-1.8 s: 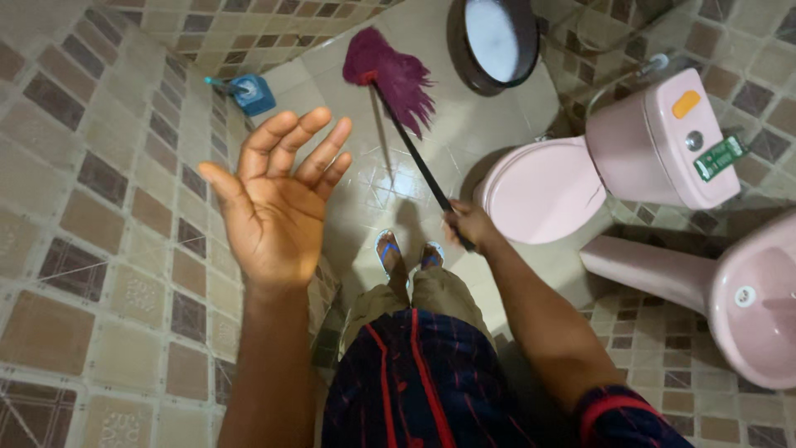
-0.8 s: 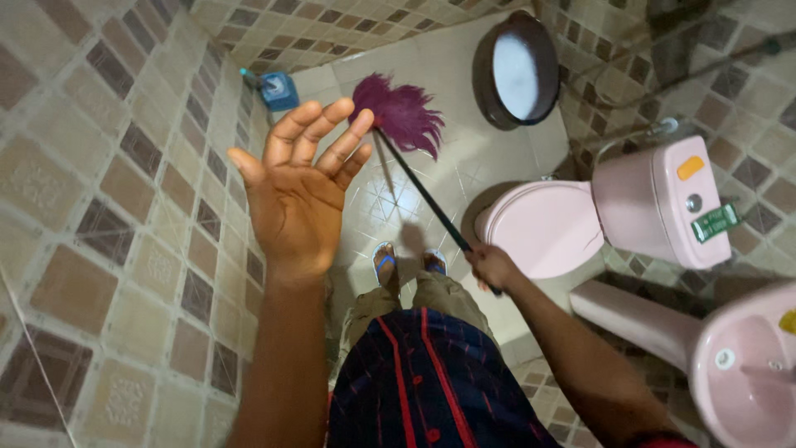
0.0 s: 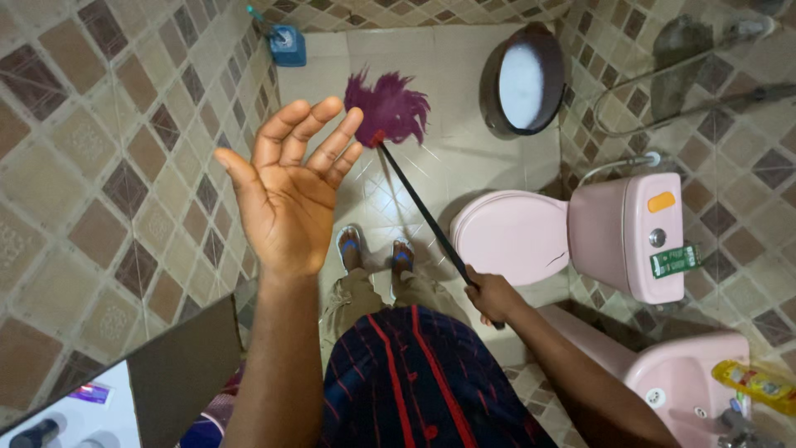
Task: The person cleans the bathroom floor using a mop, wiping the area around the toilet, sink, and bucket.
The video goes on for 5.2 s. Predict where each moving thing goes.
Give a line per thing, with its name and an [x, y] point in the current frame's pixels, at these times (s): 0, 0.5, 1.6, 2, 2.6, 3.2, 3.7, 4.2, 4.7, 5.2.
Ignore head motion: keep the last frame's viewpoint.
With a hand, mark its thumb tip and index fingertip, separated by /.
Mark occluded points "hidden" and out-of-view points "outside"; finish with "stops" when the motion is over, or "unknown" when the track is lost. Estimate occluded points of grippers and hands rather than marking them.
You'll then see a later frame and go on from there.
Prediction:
purple mop with black handle: [402, 178] [374, 151] [352, 228] [349, 234] [385, 252] [400, 266] [398, 269] [349, 242] [328, 277] [286, 217]
left hand: [217, 158]/[303, 116] [179, 228]/[264, 168] [59, 438]/[166, 364] [98, 428]/[199, 364] [185, 428]/[271, 360] outside/[340, 409] outside/[328, 434] outside/[236, 418] outside/[156, 382] outside/[104, 406]
right hand: [468, 288]/[467, 269] [425, 232]/[426, 229] [389, 312]/[397, 290] [385, 326]/[385, 303] [434, 345]/[435, 326] [464, 355]/[459, 337] [461, 345]/[458, 324] [393, 314]/[395, 293] [370, 366]/[369, 341] [318, 285]/[322, 272]

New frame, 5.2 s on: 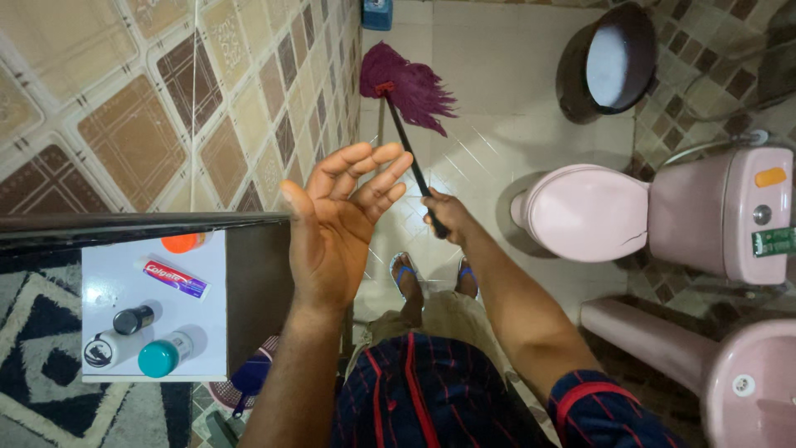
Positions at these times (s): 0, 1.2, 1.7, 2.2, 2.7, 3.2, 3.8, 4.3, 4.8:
purple mop with black handle: [400, 129] [392, 131] [410, 186] [419, 143] [442, 125] [466, 92] [505, 88] [521, 75] [518, 48]
left hand: [282, 191]/[366, 149] [246, 206]/[333, 163] [271, 201]/[357, 157] [270, 186]/[350, 141] [306, 122]/[382, 83] [383, 27]/[456, 0] outside outside outside
right hand: [422, 202]/[422, 194] [411, 204]/[414, 192] [450, 295]/[450, 277] [446, 226]/[449, 218] [474, 227]/[472, 215] [490, 178]/[493, 170] [547, 187]/[540, 180] [542, 161]/[539, 157] [532, 140]/[528, 137]

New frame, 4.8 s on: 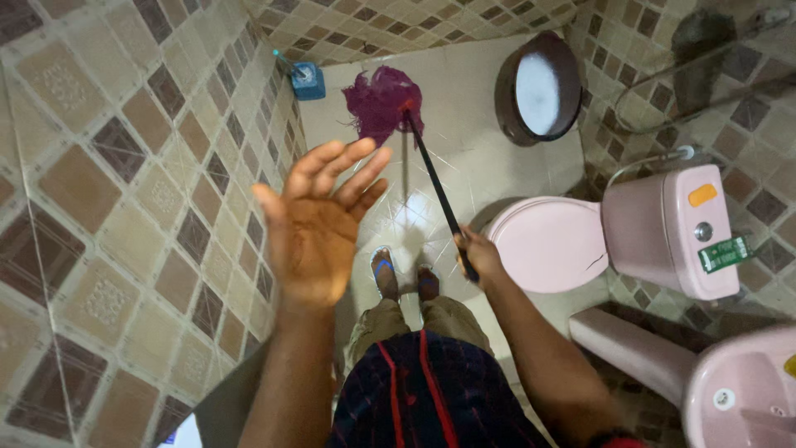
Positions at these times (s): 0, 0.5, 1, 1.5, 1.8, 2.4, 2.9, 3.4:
purple mop with black handle: [423, 151] [426, 157] [425, 125] [440, 157] [458, 108] [480, 138] [497, 83] [485, 110]
left hand: [252, 192]/[336, 147] [229, 106]/[326, 86] [169, 122]/[269, 92] [247, 69]/[342, 59] [261, 46]/[351, 35] outside outside outside
right hand: [455, 236]/[454, 227] [449, 250]/[455, 242] [439, 204]/[439, 198] [455, 256]/[459, 248] [464, 189]/[467, 183] [493, 250]/[495, 242] [501, 165]/[499, 160] [485, 214]/[485, 208]

